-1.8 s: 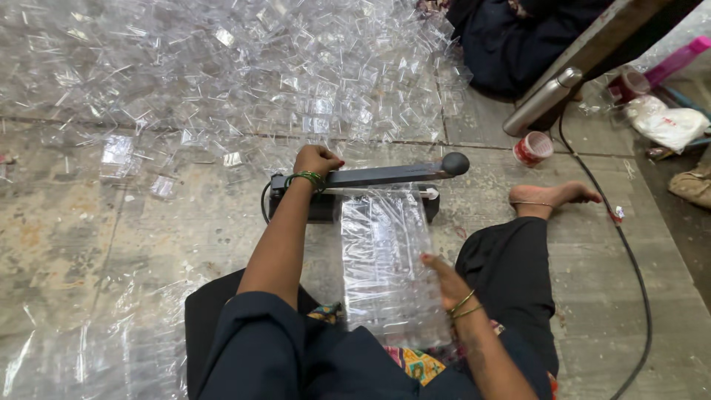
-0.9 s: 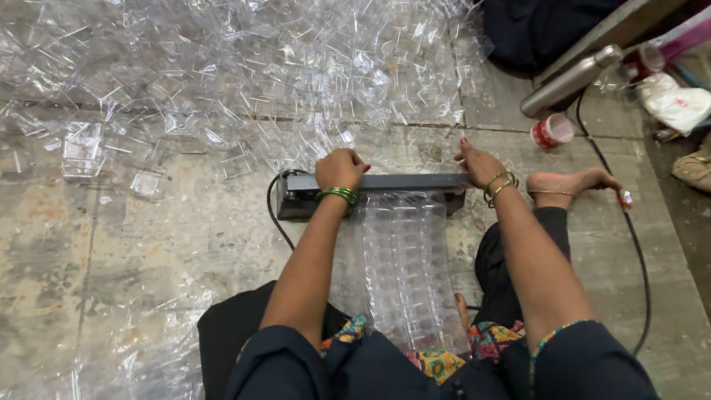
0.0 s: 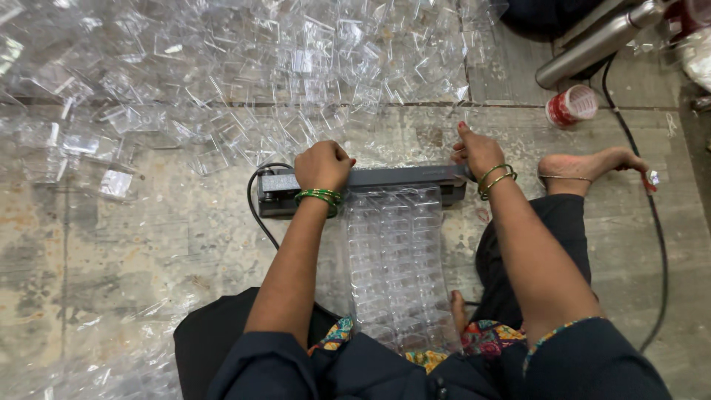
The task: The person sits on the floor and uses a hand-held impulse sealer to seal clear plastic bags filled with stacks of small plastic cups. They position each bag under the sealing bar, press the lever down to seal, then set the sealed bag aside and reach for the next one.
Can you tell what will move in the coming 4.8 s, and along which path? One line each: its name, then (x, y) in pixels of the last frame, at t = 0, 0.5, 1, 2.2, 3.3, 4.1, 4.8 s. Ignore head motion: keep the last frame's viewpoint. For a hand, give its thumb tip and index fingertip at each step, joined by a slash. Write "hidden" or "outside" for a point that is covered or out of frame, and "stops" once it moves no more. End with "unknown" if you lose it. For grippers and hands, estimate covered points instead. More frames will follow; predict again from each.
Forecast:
clear bag of stacked plastic cups: (398, 267) (389, 267) (423, 273) outside hidden hidden hidden
clear bag of stacked plastic cups: hidden hidden hidden hidden outside hidden (491, 326)
left hand: (353, 161)/(343, 165) (333, 148)/(318, 129) (396, 253)/(373, 235) (189, 336)/(185, 311) (38, 359)/outside unknown
right hand: (459, 120)/(453, 147) (490, 174)/(474, 165) (457, 295)/(446, 260) outside (415, 275)/(414, 267) (416, 280)/(412, 275) (529, 328)/(557, 260)

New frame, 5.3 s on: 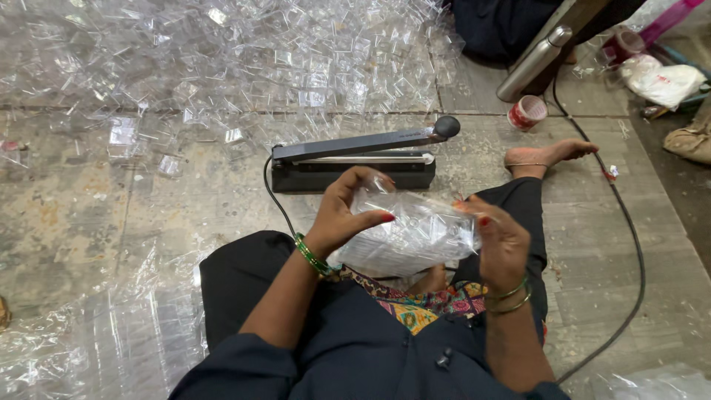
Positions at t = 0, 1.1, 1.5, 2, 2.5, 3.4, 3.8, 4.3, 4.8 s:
clear bag of stacked plastic cups: (405, 236) (417, 235) (405, 226) (470, 205) (484, 221) (382, 237) (387, 233) (392, 238) (393, 240)
left hand: (383, 205)/(379, 190) (383, 213)/(387, 203) (387, 179)/(387, 178) (446, 88)/(438, 94) (453, 124)/(441, 129) (348, 139)/(330, 140) (348, 138)/(343, 139) (351, 150)/(345, 153) (350, 154)/(343, 158)
right hand: (482, 215)/(466, 211) (503, 231)/(485, 210) (396, 268)/(407, 242) (497, 254)/(491, 234) (520, 259)/(506, 249) (414, 258)/(416, 257) (445, 115)/(453, 112) (430, 118)/(423, 132) (436, 134)/(432, 144)

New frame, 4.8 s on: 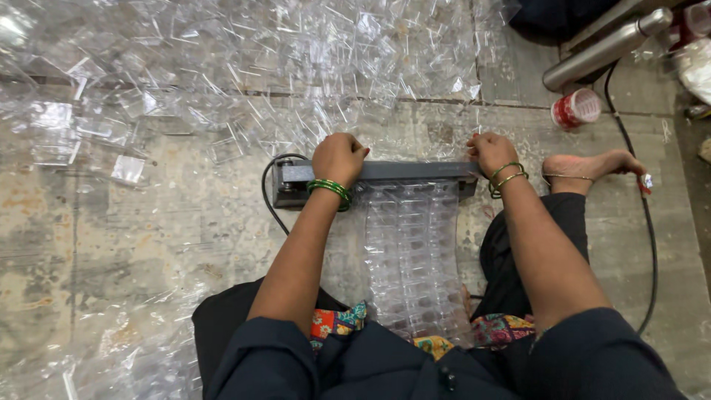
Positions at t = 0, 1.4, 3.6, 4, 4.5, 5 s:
black impulse sealer with grey lever: (378, 179) (388, 188) stops
clear bag of stacked plastic cups: (414, 261) (427, 254) outside hidden hidden hidden
left hand: (367, 151)/(358, 154) (399, 268)/(400, 229) (107, 396)/(42, 389) (164, 399)/outside (177, 378)/outside (135, 251)/(119, 266)
right hand: (471, 131)/(463, 140) (452, 273)/(446, 246) outside (534, 240)/(526, 242) (469, 254)/(466, 252) (472, 262)/(468, 259)

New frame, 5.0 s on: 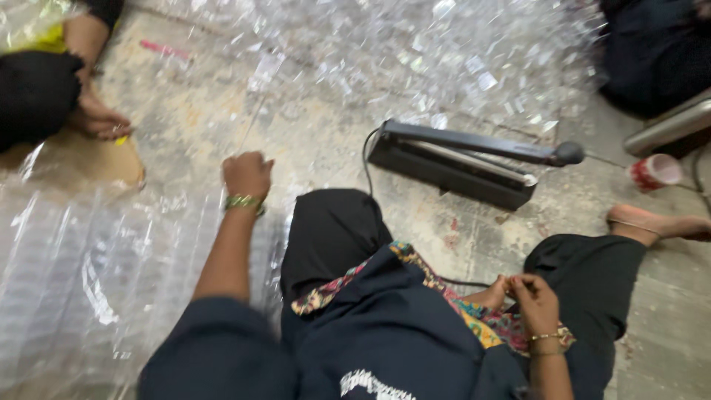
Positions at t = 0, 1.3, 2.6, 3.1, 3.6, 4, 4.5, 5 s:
clear bag of stacked plastic cups: (222, 272) (515, 264) (526, 264) (515, 249) (566, 266) (539, 270) (497, 266) (449, 248)
left hand: (276, 159)/(262, 165) (533, 279)/(519, 263) (498, 236)/(505, 229) (567, 202)/(560, 191) (602, 137)/(589, 136) (552, 158)/(542, 157) (476, 155)/(463, 150) (431, 142)/(413, 138)
right hand: (518, 280)/(515, 278) (557, 292)/(564, 286) (532, 317)/(596, 281) (479, 281)/(491, 250) (569, 319)/(578, 303) (561, 321)/(556, 313) (540, 297)/(526, 284) (481, 279)/(474, 274)

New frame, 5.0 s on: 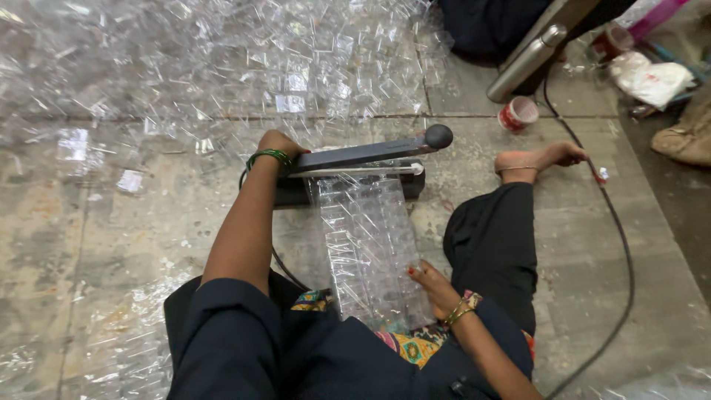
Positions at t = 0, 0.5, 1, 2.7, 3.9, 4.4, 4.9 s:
clear bag of stacked plastic cups: (372, 251) (381, 253) (382, 252) (375, 247) outside hidden hidden
left hand: (313, 153)/(294, 154) (319, 153)/(307, 154) (323, 153)/(317, 158) (330, 213)/(294, 189) (302, 279)/(310, 260) (201, 259)/(205, 245) (134, 358)/(56, 367)
right hand: (411, 271)/(404, 267) (462, 197)/(460, 194) (425, 139)/(419, 142) (409, 211)/(411, 207) outside unknown

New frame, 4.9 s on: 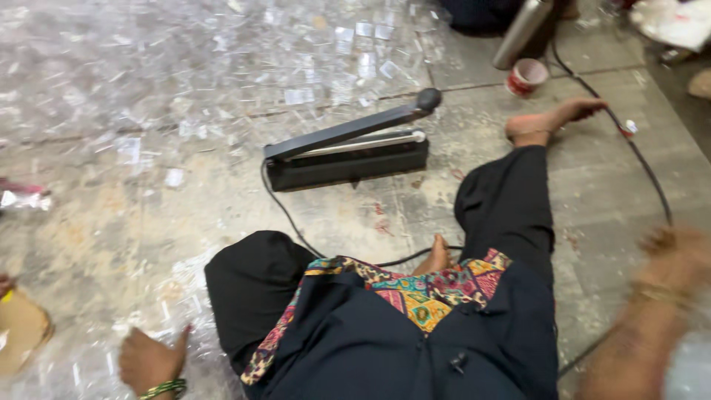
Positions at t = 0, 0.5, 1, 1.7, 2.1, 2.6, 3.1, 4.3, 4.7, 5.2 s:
clear bag of stacked plastic cups: hidden (207, 343) (207, 343) (207, 343) (203, 347) (199, 353) (191, 365) outside (70, 312) outside
left hand: (192, 327)/(135, 334) (213, 293)/(162, 292) (214, 239)/(190, 248) (229, 249)/(218, 238) (222, 259)/(215, 260) (208, 253)/(205, 258) (182, 263)/(191, 265) (39, 199)/(77, 221) (88, 243)/(111, 261) outside
right hand: (688, 228)/(689, 231) (373, 245)/(371, 236) (393, 246)/(393, 238) (396, 248)/(395, 241) (399, 248)/(400, 242) (400, 248)/(400, 240) (401, 247)/(401, 240) (290, 208)/(278, 121) (206, 168)/(208, 137) (167, 181)/(201, 181)

